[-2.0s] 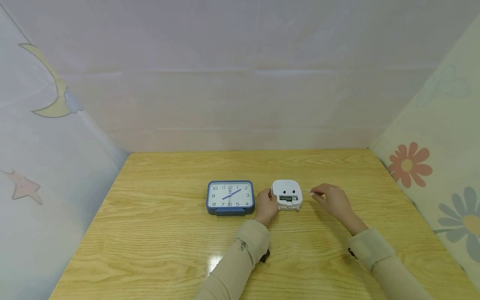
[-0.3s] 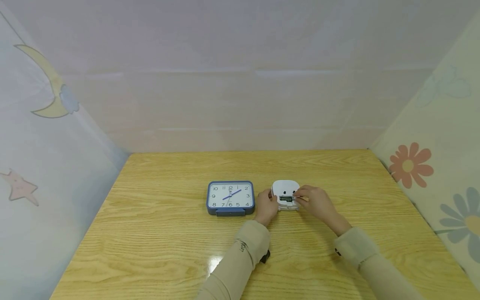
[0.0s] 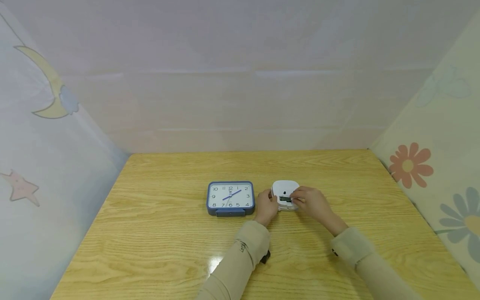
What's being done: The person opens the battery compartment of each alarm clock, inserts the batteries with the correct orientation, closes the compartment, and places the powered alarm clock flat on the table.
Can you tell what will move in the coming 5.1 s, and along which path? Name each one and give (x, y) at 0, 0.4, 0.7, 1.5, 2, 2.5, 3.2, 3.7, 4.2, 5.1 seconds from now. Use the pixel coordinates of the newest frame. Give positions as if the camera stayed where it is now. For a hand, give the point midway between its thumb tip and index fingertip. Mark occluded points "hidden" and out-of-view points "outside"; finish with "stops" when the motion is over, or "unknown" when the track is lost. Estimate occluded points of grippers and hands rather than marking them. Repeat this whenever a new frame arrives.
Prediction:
right hand: (297, 200) (294, 201) (293, 201) (293, 200) (294, 202) (294, 203) (297, 194) (298, 192) (298, 191) (303, 182)

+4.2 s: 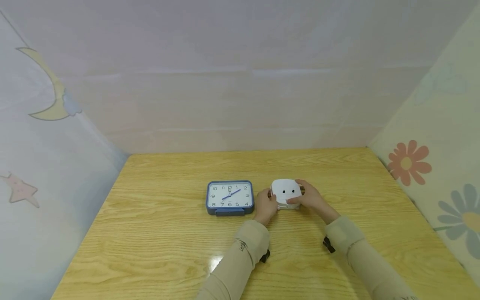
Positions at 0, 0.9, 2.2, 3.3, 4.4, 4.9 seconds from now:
left hand: (279, 193) (280, 194) (289, 190) (290, 189) (289, 184) (288, 184)
right hand: (297, 190) (302, 180) (311, 177) (298, 184) stops

